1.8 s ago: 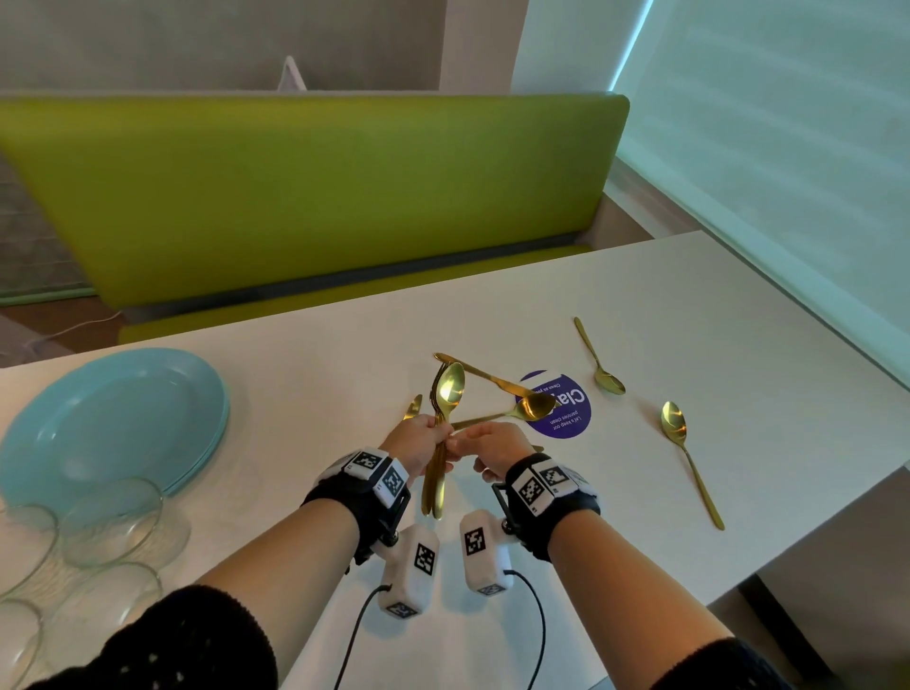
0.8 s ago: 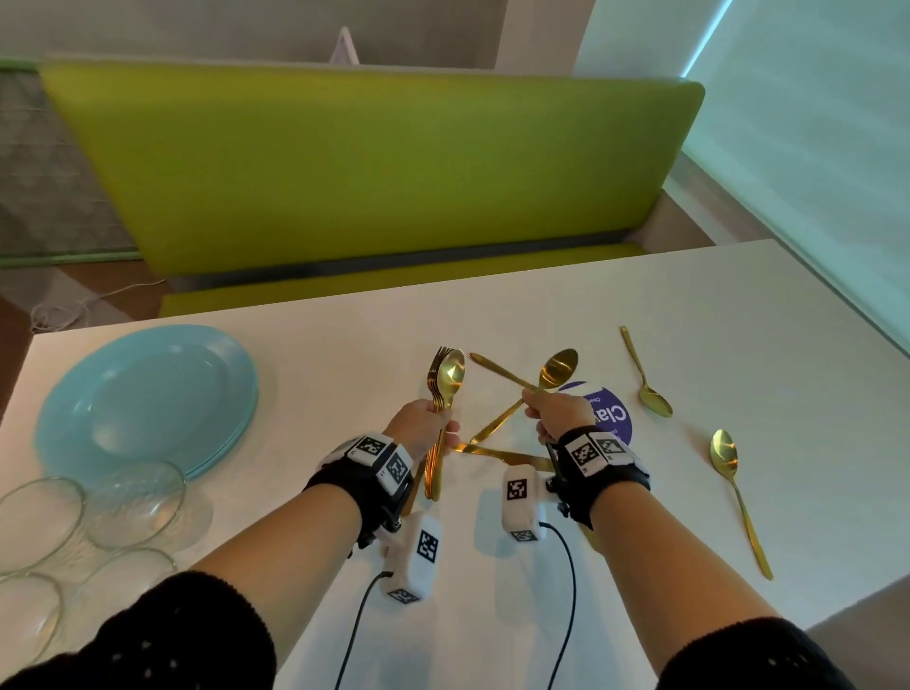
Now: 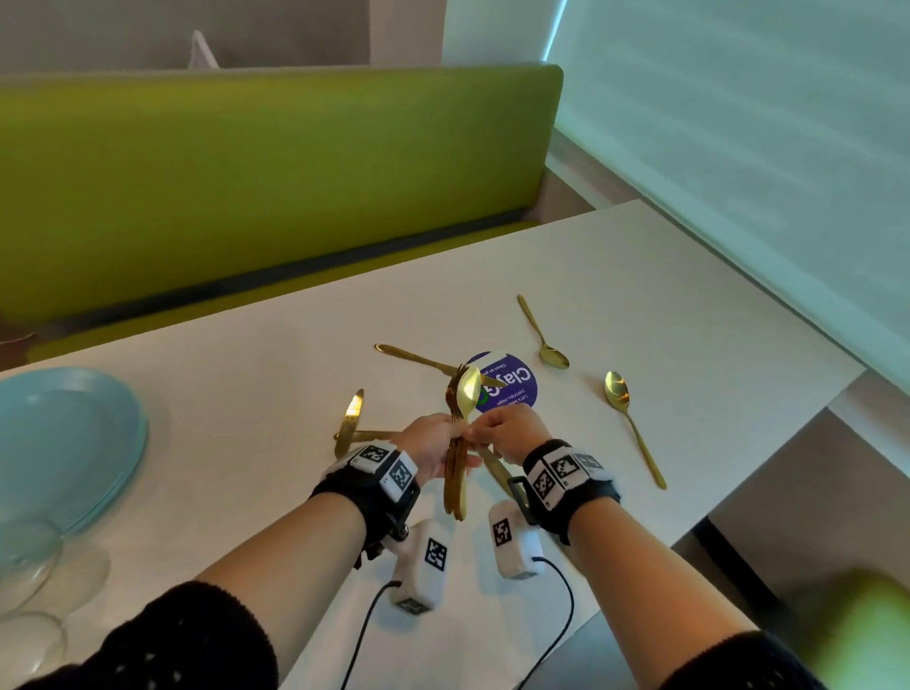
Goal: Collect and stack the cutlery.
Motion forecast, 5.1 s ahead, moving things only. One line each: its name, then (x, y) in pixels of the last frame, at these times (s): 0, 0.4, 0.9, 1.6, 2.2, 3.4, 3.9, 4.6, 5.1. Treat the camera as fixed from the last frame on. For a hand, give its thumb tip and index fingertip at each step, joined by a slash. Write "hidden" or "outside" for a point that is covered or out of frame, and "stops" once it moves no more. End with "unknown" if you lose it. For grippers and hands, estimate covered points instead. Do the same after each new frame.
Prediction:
bunch of gold forks and spoons: (458, 437) (498, 432) (510, 413) (507, 396) (491, 391) (425, 394) (354, 572) outside outside
gold spoon: (633, 424) (633, 424) (633, 422) (540, 388) (500, 386) hidden hidden hidden hidden
gold spoon: (540, 334) (540, 334) (540, 334) (540, 334) (540, 334) (527, 344) (387, 599) hidden hidden
left hand: (463, 423)/(473, 433) (496, 430)/(510, 429) (511, 410)/(521, 410) (512, 391)/(517, 390) (502, 381)/(506, 388) (434, 396)/(437, 395) (374, 569)/(378, 562) outside outside
right hand: (464, 424)/(467, 435) (518, 413)/(523, 423) (638, 432)/(638, 436) (534, 394)/(536, 397) (496, 391)/(493, 394) (544, 342)/(543, 345) (441, 614)/(426, 613) outside outside

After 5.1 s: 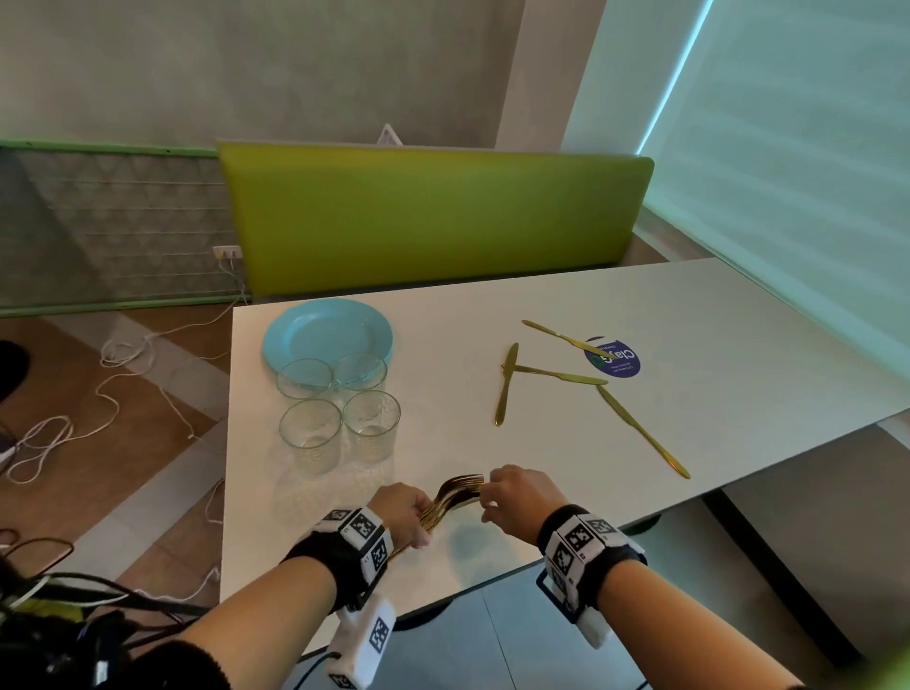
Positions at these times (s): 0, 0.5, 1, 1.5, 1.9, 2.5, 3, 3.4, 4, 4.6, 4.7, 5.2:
bunch of gold forks and spoons: (434, 509) (355, 507) (346, 506) (320, 457) stops
gold knife: (506, 383) (506, 383) (506, 383) (506, 383) (506, 383) (501, 372) (498, 376) (511, 361) (547, 377) (529, 376) (524, 371) (495, 353)
gold knife: (643, 431) (643, 431) (643, 431) (643, 431) (643, 431) (643, 431) (643, 431) (639, 428) (640, 424) (552, 360) (539, 359) (507, 339)
left hand: (428, 542)/(433, 513) (342, 527)/(344, 501) (337, 535)/(334, 495) (394, 476)/(374, 461) (499, 411)/(490, 409) (508, 383)/(498, 381) (503, 386)/(495, 390) (522, 359)/(511, 363) (557, 369)/(566, 371) (543, 357)/(545, 365) (537, 359)/(541, 367) (502, 349)/(507, 357)
right hand: (477, 505)/(478, 494) (484, 496)/(486, 491) (479, 482)/(480, 478) (505, 467)/(504, 465) (559, 436)/(557, 436) (633, 385)/(632, 388) (627, 390)/(626, 395) (643, 432)/(648, 433) (639, 427)/(644, 436) (551, 364)/(552, 372) (539, 360)/(542, 369) (510, 353)/(509, 360)

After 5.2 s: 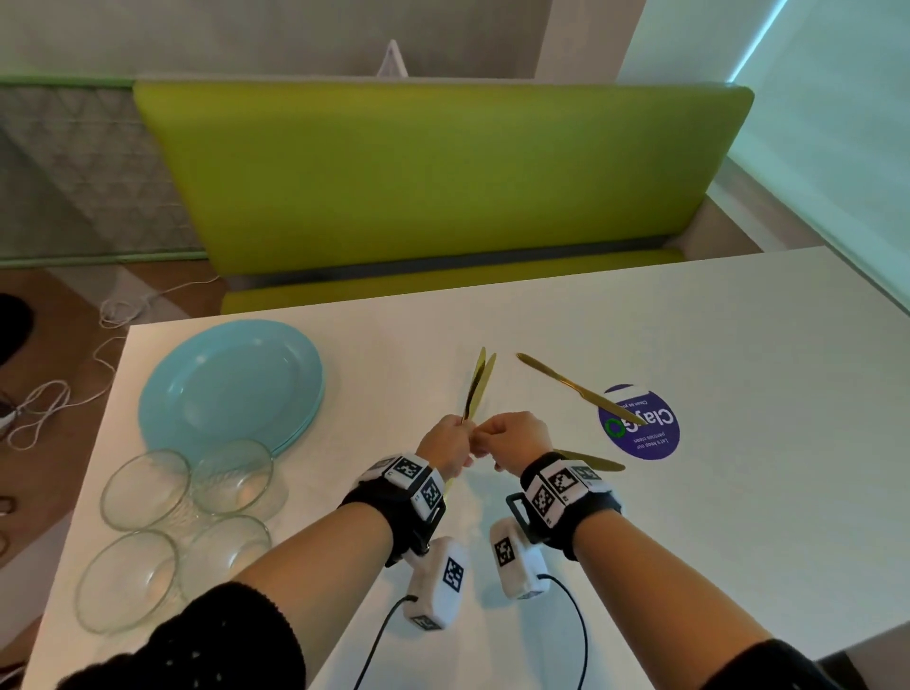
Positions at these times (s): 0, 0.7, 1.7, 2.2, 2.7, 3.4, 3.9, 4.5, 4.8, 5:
gold knife: (469, 405) (455, 425) (480, 455) (482, 445) (460, 412) (454, 416) (458, 427) (436, 442) (456, 469) (441, 521)
gold knife: (476, 405) (462, 425) hidden hidden hidden hidden hidden hidden hidden hidden
gold knife: (562, 455) (531, 456) (514, 429) (509, 426) (469, 407) hidden hidden hidden hidden hidden
gold knife: (582, 390) (582, 390) (582, 390) (582, 390) (570, 382) (555, 393) (554, 414) (536, 432) (508, 480) (473, 525)
left hand: (468, 421)/(476, 431) (453, 433)/(468, 431) (471, 465)/(492, 468) (470, 460)/(487, 457) (456, 422)/(474, 425) (459, 433)/(472, 421) (457, 446)/(475, 436) (443, 468)/(454, 452) (451, 500)/(469, 482) (427, 551)/(455, 543)
right hand: (475, 433)/(473, 444) (542, 455)/(544, 456) (486, 444)/(481, 443) (496, 433)/(480, 436) (572, 388)/(572, 376) (567, 385)/(566, 389) (553, 414)/(561, 410) (545, 421)/(530, 420) (504, 479)/(496, 479) (470, 519)/(467, 519)

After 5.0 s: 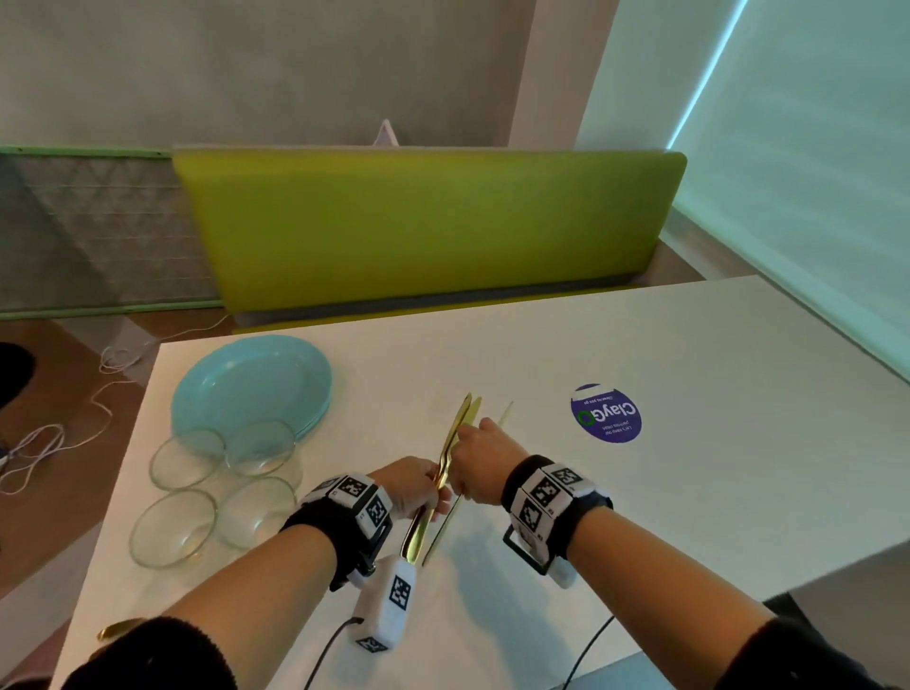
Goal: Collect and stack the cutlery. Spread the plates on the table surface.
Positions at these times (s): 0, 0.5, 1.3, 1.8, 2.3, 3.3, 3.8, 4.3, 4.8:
bunch of gold knives: hidden (360, 608) outside outside (229, 684) (220, 689) stops
light blue plate: (252, 391) (252, 391) (252, 391) (252, 391) (252, 391) (252, 391) (252, 391) (256, 392) (247, 342)
left hand: (426, 505)/(450, 494) (344, 653)/(359, 650) outside outside/(225, 670) outside/(188, 674) (185, 460)/(206, 448) (173, 362)/(169, 334) (197, 409)/(181, 368) (181, 359)/(175, 331)
right hand: (461, 473)/(459, 478) (342, 605)/(365, 601) (271, 688)/(281, 673) (308, 654)/(320, 634) (338, 650)/(350, 630) (338, 511)/(354, 504) (331, 390)/(345, 390) (308, 400)/(337, 380) (308, 357)/(333, 333)

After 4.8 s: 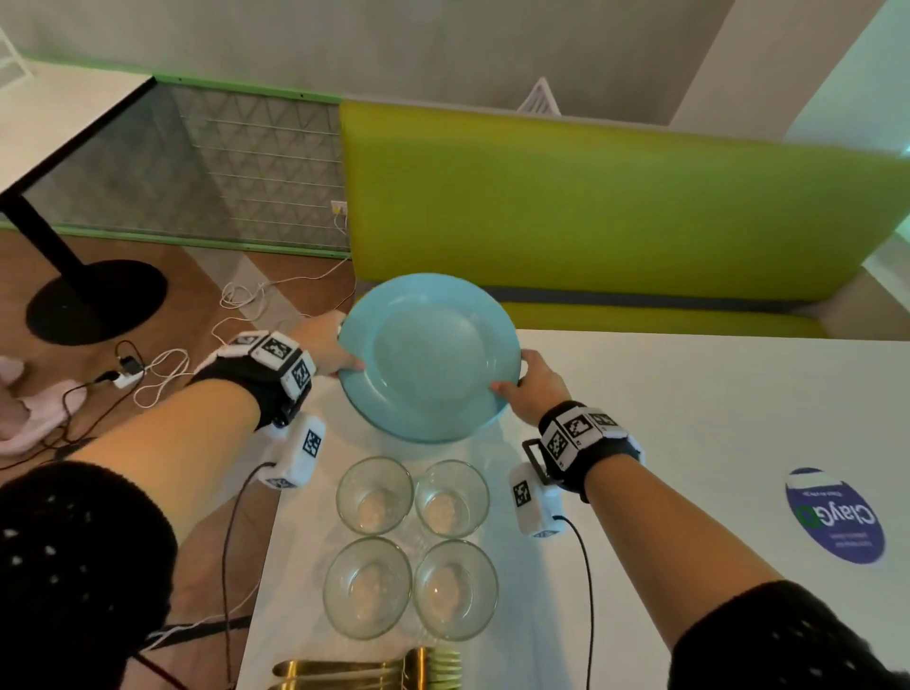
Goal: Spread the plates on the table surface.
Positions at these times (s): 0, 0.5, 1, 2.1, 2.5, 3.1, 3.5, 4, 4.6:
light blue plate: (429, 356) (476, 380) (665, 598) (852, 640) (746, 685) outside (715, 684) (727, 684) (690, 688)
light blue plate: hidden hidden outside (597, 581) (596, 529) (588, 537) (595, 543) (584, 550) (681, 587)
left hand: (365, 367)/(354, 328) (378, 374)/(371, 358) (535, 562)/(493, 588) unknown
right hand: (494, 384)/(516, 355) (570, 431)/(604, 405) outside outside outside outside outside outside outside

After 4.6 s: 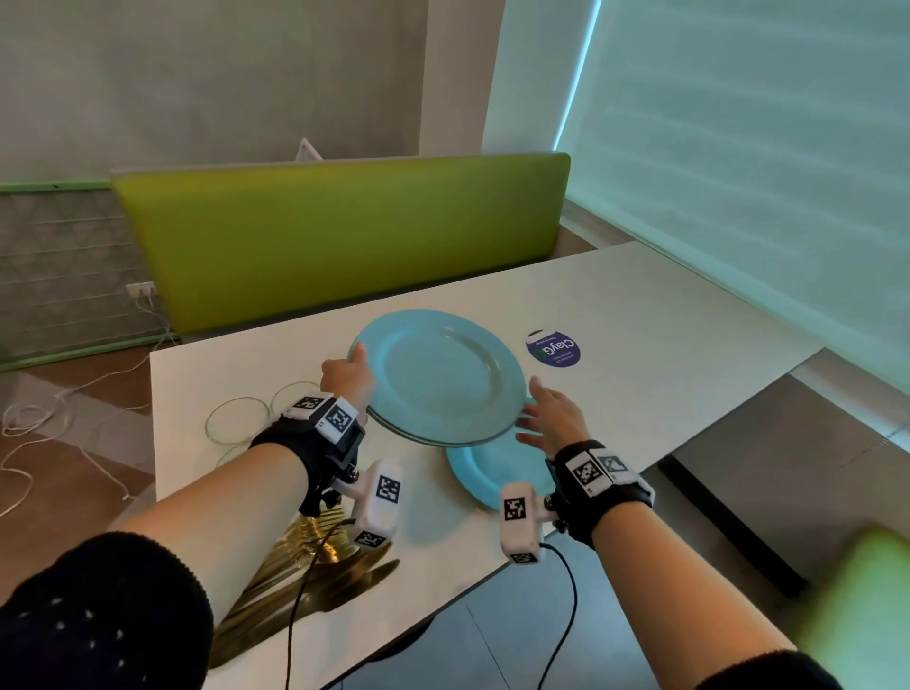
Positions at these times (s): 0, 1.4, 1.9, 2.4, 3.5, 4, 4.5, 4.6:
light blue plate: (438, 374) (600, 360) (639, 394) (645, 397) (647, 395) stops
light blue plate: hidden (528, 332) (517, 316) (523, 319) (526, 319) (536, 336) (491, 329) (487, 328)
left hand: (358, 344)/(348, 372) (493, 304)/(483, 319) (473, 293)/(459, 308) (479, 294)/(464, 310) (481, 296)/(467, 312) (471, 305)/(468, 324) (434, 322)/(416, 326) (415, 305)/(407, 315)
right hand: (530, 382)/(523, 396) (663, 367)/(656, 374) (690, 405)/(683, 414) (687, 404)/(680, 418) (679, 396)/(692, 414) (587, 342)/(581, 347) (545, 345)/(544, 343) (539, 338)/(532, 340)

